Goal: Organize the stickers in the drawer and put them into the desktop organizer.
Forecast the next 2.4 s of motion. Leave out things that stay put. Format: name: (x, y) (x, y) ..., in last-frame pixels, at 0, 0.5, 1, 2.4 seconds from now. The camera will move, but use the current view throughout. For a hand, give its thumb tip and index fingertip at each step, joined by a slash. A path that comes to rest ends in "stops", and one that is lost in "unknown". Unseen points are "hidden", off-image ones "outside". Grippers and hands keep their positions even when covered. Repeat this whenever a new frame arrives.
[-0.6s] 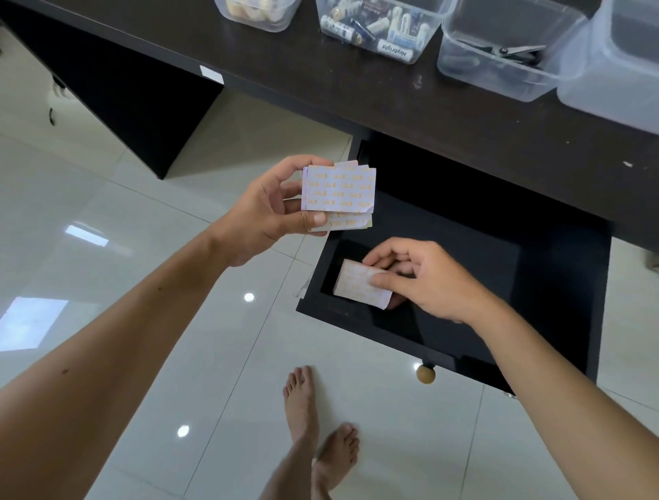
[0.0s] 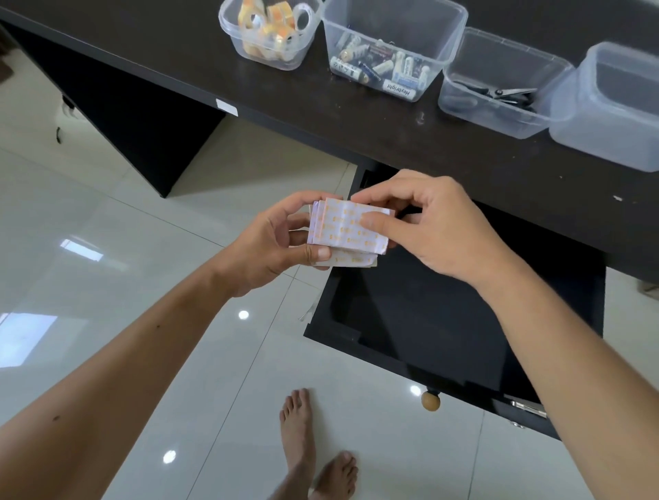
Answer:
stack of sticker sheets: (343, 236) (405, 214) (652, 148) (630, 104)
single white sticker sheet: (355, 227) (411, 205) hidden hidden
left hand: (328, 255)/(333, 205) (393, 242)/(394, 181) outside/(580, 104) (629, 107)/(586, 93)
right hand: (367, 220)/(357, 201) (428, 194)/(421, 165) outside (652, 102)/(642, 94)

